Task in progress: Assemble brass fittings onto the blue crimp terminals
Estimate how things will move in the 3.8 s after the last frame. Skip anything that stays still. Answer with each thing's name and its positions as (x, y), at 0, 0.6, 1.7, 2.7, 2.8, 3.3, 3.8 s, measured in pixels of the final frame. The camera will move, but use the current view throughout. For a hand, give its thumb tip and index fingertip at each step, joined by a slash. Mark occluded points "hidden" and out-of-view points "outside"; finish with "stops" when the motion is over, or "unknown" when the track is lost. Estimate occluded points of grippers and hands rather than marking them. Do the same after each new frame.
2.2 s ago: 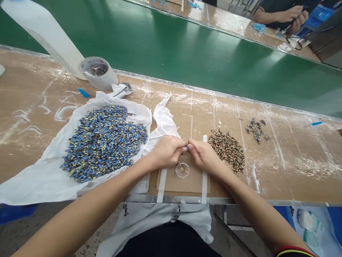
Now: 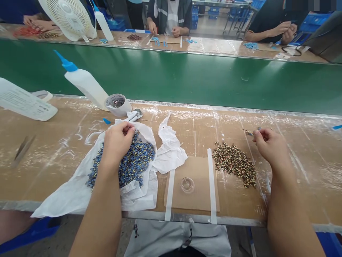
blue crimp terminal: hidden (150, 133) (180, 153) (191, 159) (190, 159) (190, 157) (190, 155)
left hand: (136, 130)/(136, 130) (151, 132)/(152, 133) (179, 153)/(178, 155) (194, 162)/(195, 162) (193, 162)/(195, 163) (189, 159)/(189, 161) (190, 158)/(189, 157)
right hand: (254, 133)/(254, 138) (249, 133)/(250, 139) (218, 145)/(217, 150) (195, 159)/(193, 161) (195, 159)/(191, 161) (190, 174)/(190, 175) (189, 179)/(190, 180)

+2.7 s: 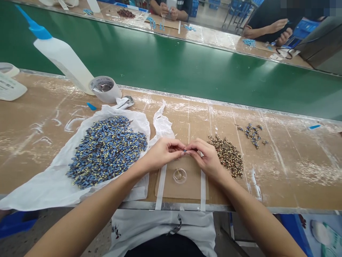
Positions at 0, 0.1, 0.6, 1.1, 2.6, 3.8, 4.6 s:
thin wooden toothpick: (178, 173) (178, 173) (178, 173) (178, 172) (192, 148) (185, 172) (181, 175)
left hand: (187, 154)/(188, 154) (186, 155)/(188, 155) (182, 152)/(182, 153) (183, 150)/(182, 150) (187, 156)/(184, 156) stops
right hand: (188, 151)/(186, 153) (188, 151)/(184, 153) (182, 166)/(182, 167) (181, 171)/(182, 172) (197, 147)/(197, 148) (190, 171)/(190, 173) (211, 137)/(208, 138)

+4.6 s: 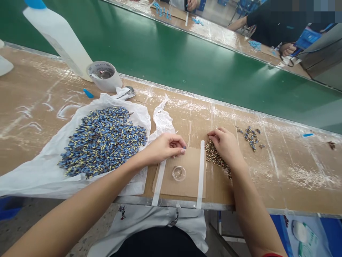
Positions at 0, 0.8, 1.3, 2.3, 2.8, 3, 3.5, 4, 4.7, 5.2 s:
blue crimp terminal: (185, 148) (185, 147) (186, 146) (185, 146) (186, 147) (186, 148) (185, 148) (183, 151) (181, 155) (185, 147)
small brass fitting: hidden (195, 138) (191, 143) (188, 145) (188, 146) (188, 147) (187, 147) (186, 149) (183, 153) (187, 146)
left hand: (187, 153)/(185, 151) (187, 151)/(185, 151) (187, 150)/(186, 150) (184, 149)/(186, 150) (184, 150)/(185, 152) (183, 150)/(185, 152) (184, 150)/(184, 154) (181, 151)/(181, 155) (177, 156)/(176, 161) (183, 149)/(186, 151)
right hand: (212, 137)/(208, 138) (203, 138)/(202, 136) (194, 145)/(192, 141) (190, 147)/(188, 145) (189, 149)/(189, 148) (189, 149)/(189, 148) (188, 149)/(189, 150) (187, 150)/(189, 154) (182, 155)/(187, 159) (188, 146)/(189, 150)

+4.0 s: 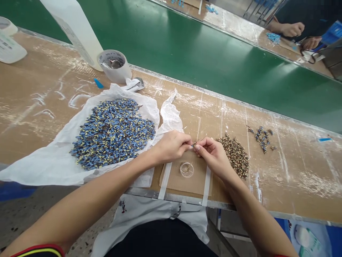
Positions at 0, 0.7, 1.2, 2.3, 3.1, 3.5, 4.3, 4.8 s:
left hand: (189, 146)/(189, 151) (185, 151)/(184, 157) (191, 145)/(195, 147) (192, 149)/(185, 155) (193, 145)/(187, 153) stops
right hand: (196, 146)/(197, 150) (190, 151)/(195, 155) (198, 142)/(198, 147) (195, 147)/(197, 155) (200, 142)/(200, 153) (198, 144)/(196, 154) (195, 145)/(194, 153) (205, 138)/(198, 147)

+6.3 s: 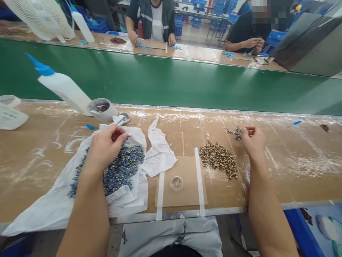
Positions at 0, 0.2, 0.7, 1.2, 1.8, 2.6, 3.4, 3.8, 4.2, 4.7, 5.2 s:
blue crimp terminal: hidden hidden (173, 152) (180, 158) (182, 158) stops
thin wooden toothpick: (178, 182) (178, 182) (178, 182) (178, 182) (178, 183) (190, 159) (186, 157) (186, 158) (188, 158) (179, 182) (179, 182)
left hand: (128, 136)/(127, 136) (131, 129)/(131, 127) (173, 151)/(174, 150) (180, 159)/(182, 158) (180, 160)/(184, 159) (183, 163)/(186, 161) (182, 163)/(186, 162) stops
right hand: (244, 128)/(245, 129) (239, 129)/(240, 129) (209, 139)/(208, 143) (185, 179)/(181, 173) (178, 182)/(178, 184) (195, 155)/(194, 156) (189, 156)/(189, 158) (189, 157)/(189, 159) (194, 156)/(194, 158) (185, 177)/(180, 176) (211, 141)/(212, 141)

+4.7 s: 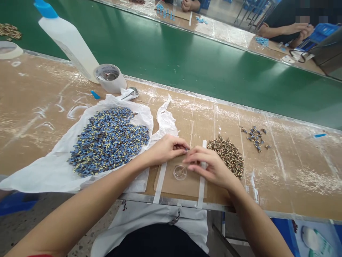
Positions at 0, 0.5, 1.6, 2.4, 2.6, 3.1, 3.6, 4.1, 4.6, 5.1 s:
small brass fitting: hidden hidden (192, 143) (190, 146) (189, 149) (188, 149) (190, 146) (190, 145) (197, 136) (204, 134)
left hand: (186, 153)/(191, 153) (186, 152)/(189, 152) (186, 148)/(188, 150) (187, 150)/(184, 155) (184, 152)/(182, 157) (184, 152)/(182, 157) (186, 150)/(184, 156) (186, 147)/(185, 153) (187, 153)/(186, 152) (186, 145)/(183, 146)
right hand: (190, 168)/(185, 165) (221, 135)/(221, 136) (194, 147)/(193, 145) (192, 149)/(193, 151) (190, 152)/(192, 154) (189, 152)/(191, 156) (190, 148)/(193, 150) (191, 146)/(193, 148) (198, 139)/(199, 140) (205, 137)/(205, 138)

